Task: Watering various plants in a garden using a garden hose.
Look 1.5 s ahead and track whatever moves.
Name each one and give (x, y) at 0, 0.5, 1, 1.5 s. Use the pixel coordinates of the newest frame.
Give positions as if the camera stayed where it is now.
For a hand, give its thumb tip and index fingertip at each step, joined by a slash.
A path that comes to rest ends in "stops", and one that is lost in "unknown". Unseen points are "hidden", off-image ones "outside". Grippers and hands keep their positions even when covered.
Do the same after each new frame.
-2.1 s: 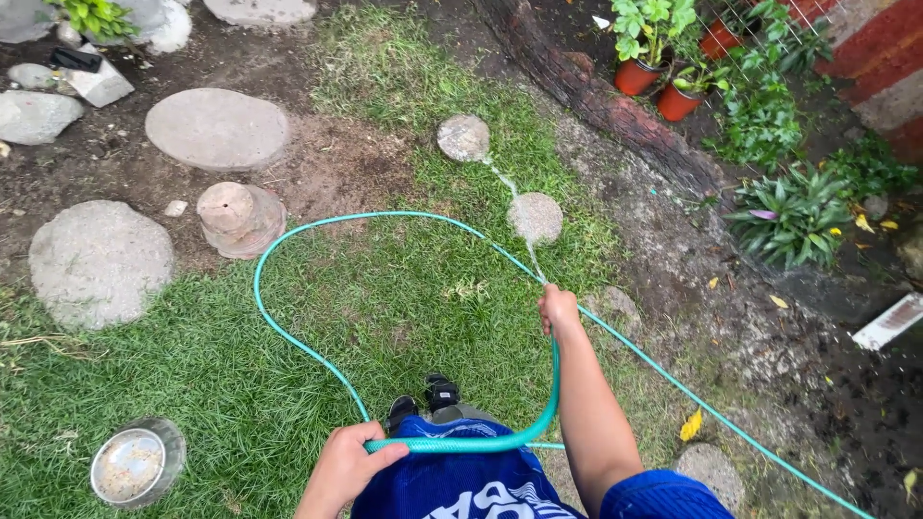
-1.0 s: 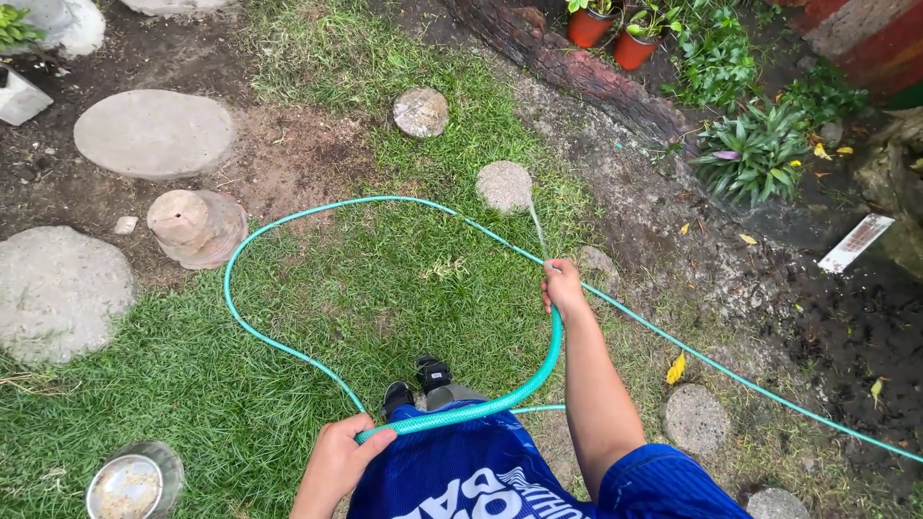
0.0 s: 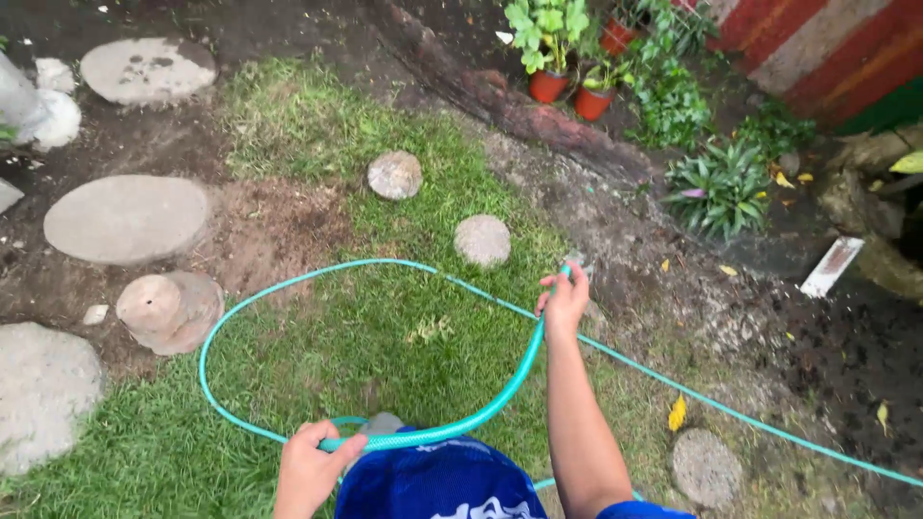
green garden hose: (487, 412) (428, 234) (385, 77) outside
left hand: (362, 438)/(329, 457) (314, 254)/(282, 266) (282, 102)/(254, 107) (161, 22)/(129, 27)
right hand: (562, 275)/(562, 263) (459, 145)/(461, 136) (375, 5)/(370, 2) outside

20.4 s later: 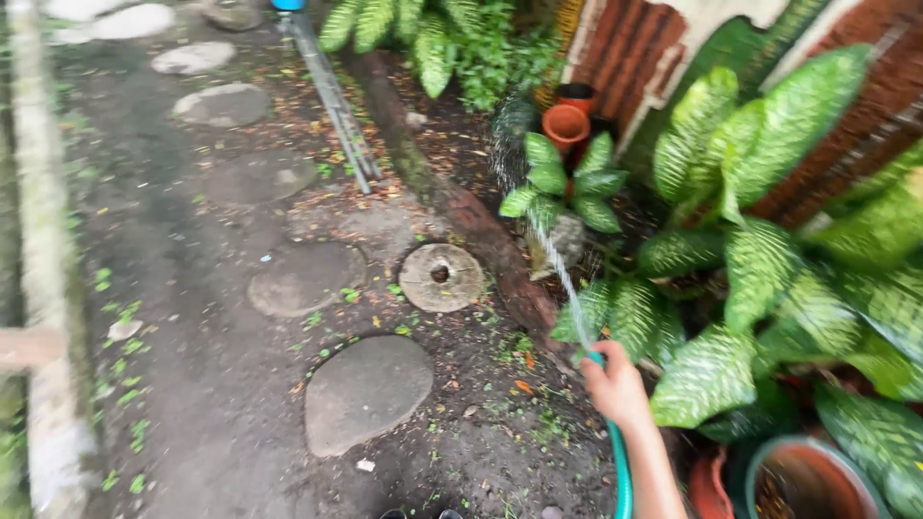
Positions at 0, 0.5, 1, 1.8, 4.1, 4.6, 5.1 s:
green garden hose: (625, 497) (547, 449) (460, 419) (367, 205) (266, 45) (256, 155) (253, 62)
right hand: (588, 358)/(591, 350) (567, 321)/(563, 314) (526, 294)/(525, 286) (436, 123)/(435, 114) (318, 35)/(331, 38) (317, 1)/(329, 12) (344, 35)/(355, 39)

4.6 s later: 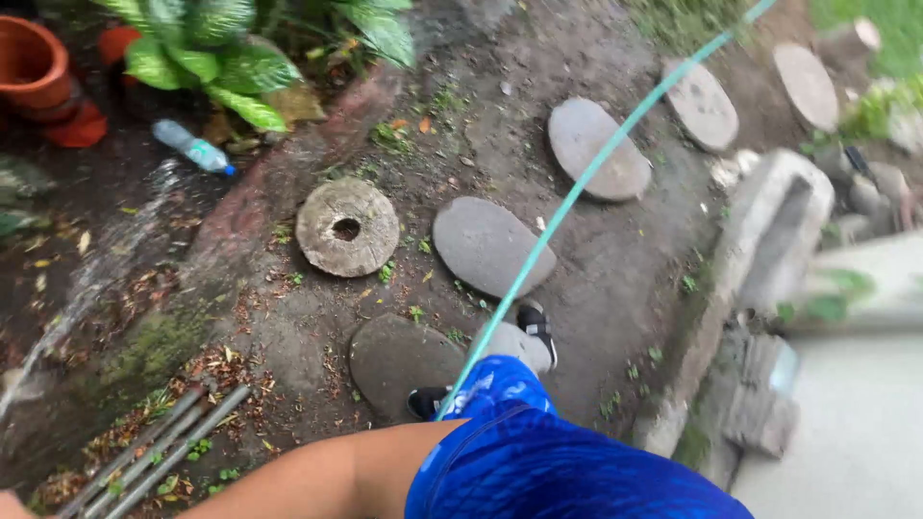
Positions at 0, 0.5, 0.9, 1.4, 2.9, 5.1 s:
green garden hose: (498, 317) outside outside outside outside outside
right hand: (26, 441)/(34, 413) (61, 390)/(50, 376) outside outside outside outside

